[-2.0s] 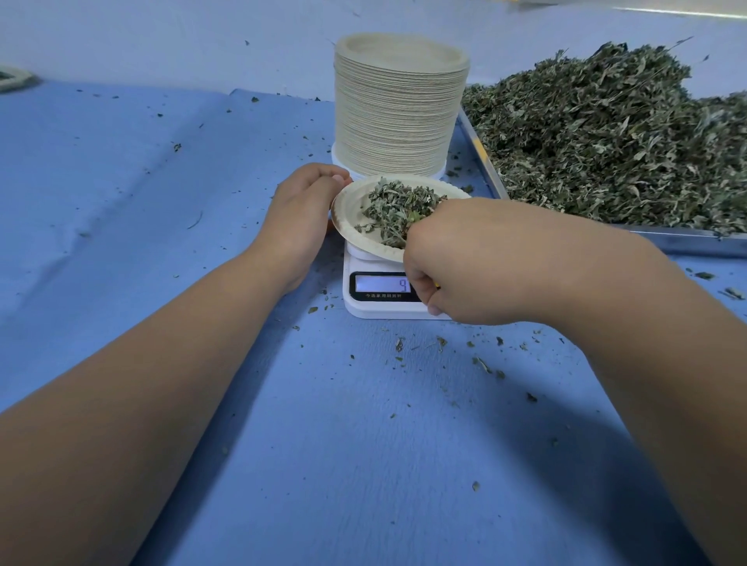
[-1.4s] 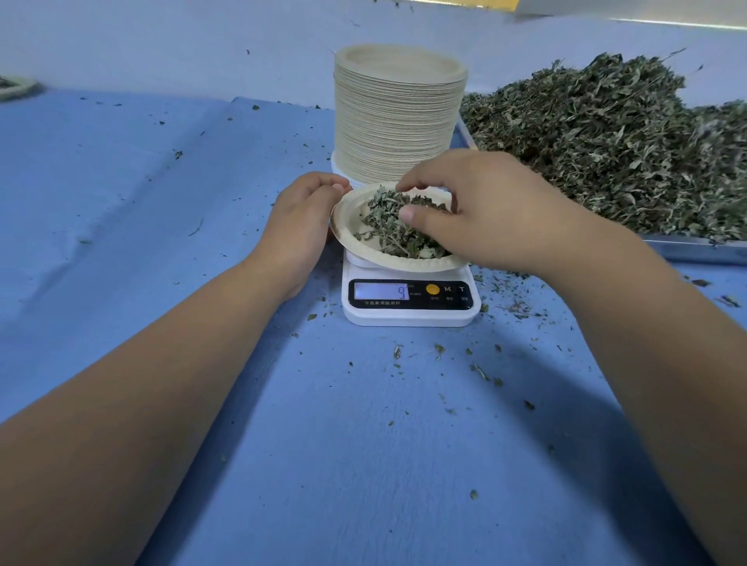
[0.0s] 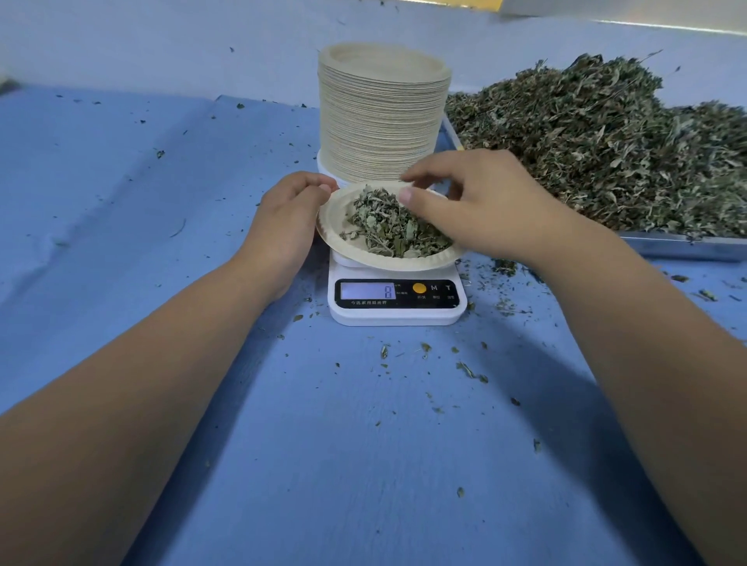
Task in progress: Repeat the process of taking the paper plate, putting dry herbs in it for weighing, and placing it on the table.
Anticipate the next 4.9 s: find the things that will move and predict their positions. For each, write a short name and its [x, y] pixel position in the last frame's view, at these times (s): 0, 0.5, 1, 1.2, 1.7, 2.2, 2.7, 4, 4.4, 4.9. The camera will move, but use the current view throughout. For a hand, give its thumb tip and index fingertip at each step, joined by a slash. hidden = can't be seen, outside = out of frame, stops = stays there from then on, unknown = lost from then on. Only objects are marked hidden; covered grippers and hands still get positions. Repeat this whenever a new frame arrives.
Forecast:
pinch of dried herbs: [381, 214] [374, 212] [390, 197] [399, 177] [402, 169] [523, 171] [521, 193] hidden hidden hidden
left hand: [323, 194]/[342, 191] [324, 194]/[342, 194] [327, 192]/[345, 192] [327, 193]/[345, 193] [327, 191]/[345, 190] [323, 194]/[343, 193] [323, 193]/[343, 192] [357, 198]/[385, 198] [362, 199]/[392, 205] [342, 191]/[365, 170]
right hand: [404, 187]/[400, 177] [378, 195]/[372, 199] [399, 172]/[396, 174] [411, 157]/[408, 156] [419, 147]/[416, 141] [539, 146]/[531, 146] [539, 179]/[517, 178] [393, 194]/[422, 233] [384, 206]/[425, 240] [453, 171]/[461, 202]

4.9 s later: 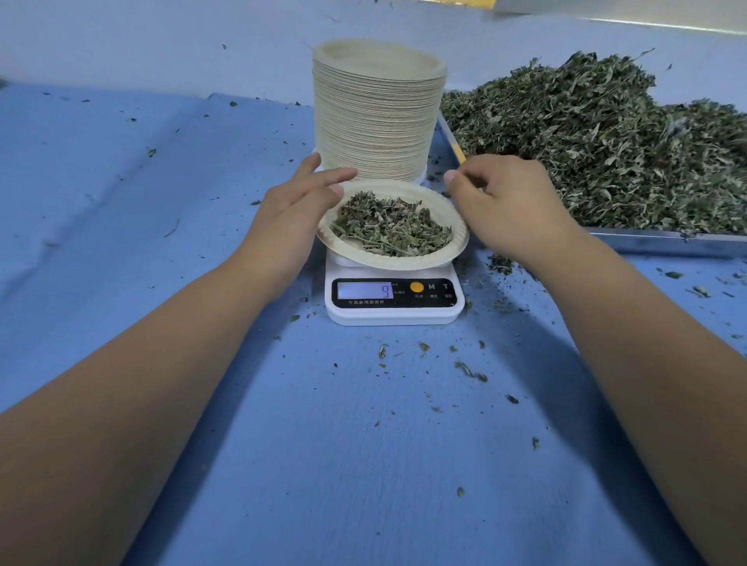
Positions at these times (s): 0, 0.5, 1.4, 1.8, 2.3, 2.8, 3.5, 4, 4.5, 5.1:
beige paper plate: [392, 224] [392, 224] [267, 207] outside outside outside outside outside outside outside
left hand: [338, 190]/[361, 169] [341, 189]/[342, 161] [196, 184]/[218, 167] outside outside outside outside outside outside [41, 188]/[40, 181]
right hand: [450, 170]/[457, 200] [449, 173]/[471, 206] [308, 208]/[329, 220] [5, 248]/[51, 223] outside outside outside outside outside [44, 150]/[82, 178]

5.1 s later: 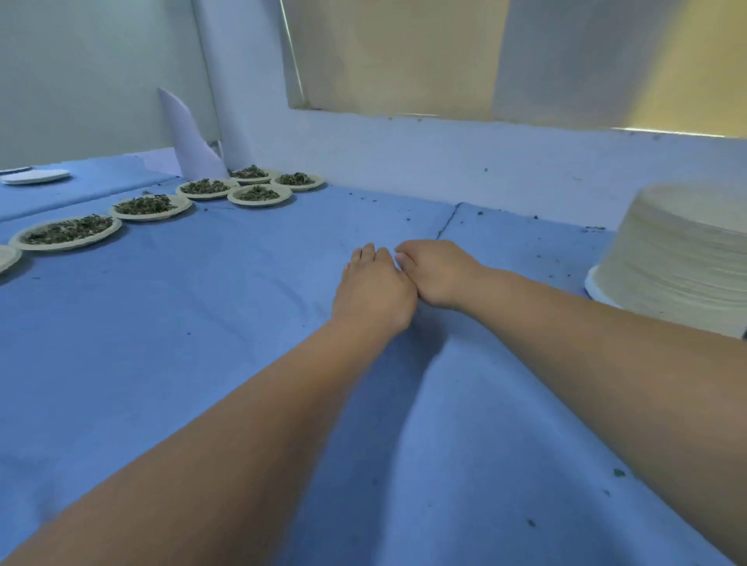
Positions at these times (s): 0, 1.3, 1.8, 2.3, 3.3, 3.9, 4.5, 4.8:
beige paper plate: [705, 210] [705, 210] [705, 210] [724, 208] [710, 332] [734, 379] [719, 388] [719, 388]
left hand: [390, 277]/[381, 268] [702, 239]/[721, 232] [706, 230]/outside [719, 235]/outside [642, 322]/[692, 305] [624, 333]/[641, 302] [595, 332]/[621, 316] [596, 333]/[626, 321]
right hand: [400, 251]/[409, 271] outside outside outside outside outside outside outside

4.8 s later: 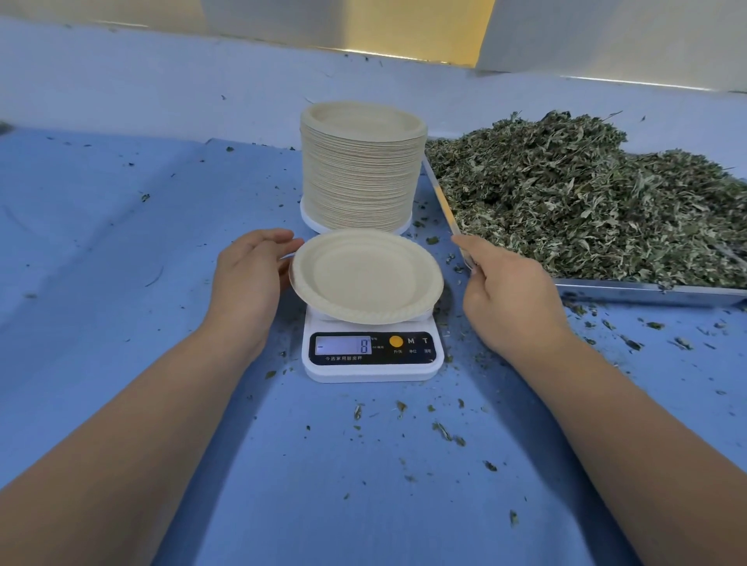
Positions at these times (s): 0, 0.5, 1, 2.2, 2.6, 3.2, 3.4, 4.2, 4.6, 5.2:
left hand: [271, 253]/[291, 235] [274, 253]/[296, 238] [318, 254]/[305, 209] [436, 350]/[416, 361] [437, 344]/[421, 362] [437, 339]/[419, 364] [420, 295]/[426, 298] [250, 226]/[294, 235] [258, 230]/[290, 225] [271, 236]/[298, 229]
right hand: [481, 270]/[460, 232] [462, 246]/[470, 246] [454, 243]/[478, 253] [455, 249]/[482, 275] [456, 251]/[482, 276] [457, 252]/[481, 269] [435, 264]/[474, 265] [437, 255]/[476, 255] [440, 254]/[477, 273] [486, 210]/[505, 247]

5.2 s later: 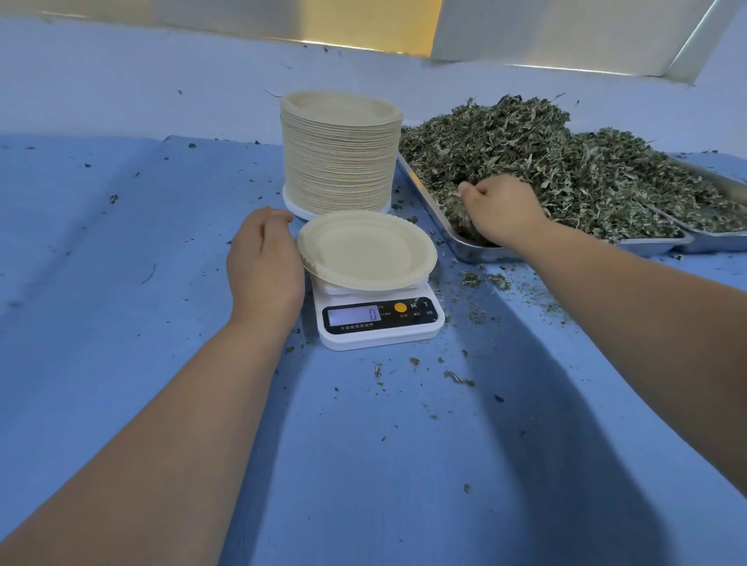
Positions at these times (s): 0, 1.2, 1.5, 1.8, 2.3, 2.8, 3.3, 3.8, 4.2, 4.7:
beige paper plate: [366, 250] [366, 250] [366, 250] [366, 250] [366, 250] [366, 250] [366, 249] [254, 228] outside outside
handful of dried herbs: [465, 210] [359, 234] [365, 249] [365, 249] [365, 249] [365, 249] [360, 248] [246, 227] outside outside
left hand: [272, 221]/[295, 214] [279, 219]/[302, 212] [284, 219]/[306, 214] [302, 228]/[317, 214] [306, 224]/[315, 199] [295, 225]/[310, 207] [295, 207]/[324, 214] [167, 179]/[194, 182] outside outside
right hand: [462, 186]/[481, 219] [333, 189]/[355, 215] [350, 161]/[366, 193] [425, 191]/[424, 203] [443, 226]/[471, 259] [456, 217]/[460, 225] [428, 215]/[434, 243] [283, 275]/[294, 239] outside/[34, 278] outside

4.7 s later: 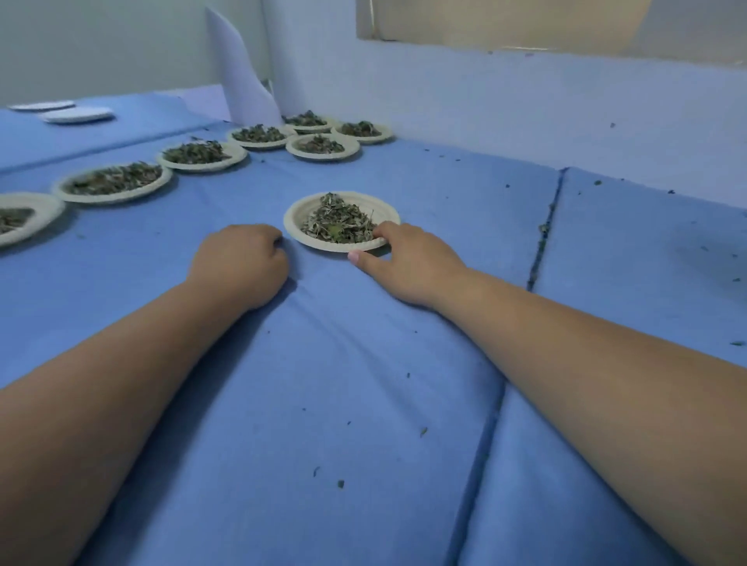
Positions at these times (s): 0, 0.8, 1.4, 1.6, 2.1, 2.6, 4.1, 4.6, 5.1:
beige paper plate: [342, 222] [266, 172] [269, 171] [269, 171] [269, 171] [269, 171] hidden hidden hidden
handful of dried herbs: [338, 219] [263, 170] [266, 169] [266, 169] [266, 169] [266, 169] hidden hidden hidden
left hand: [268, 248]/[269, 250] [298, 246]/[295, 221] [301, 248]/[292, 225] [295, 247]/[291, 231] [341, 288]/[329, 288] outside/[722, 263] outside outside outside
right hand: [351, 251]/[372, 232] [268, 188]/[296, 176] [293, 206]/[316, 181] [309, 220]/[329, 201] [367, 280]/[382, 246] outside outside outside outside

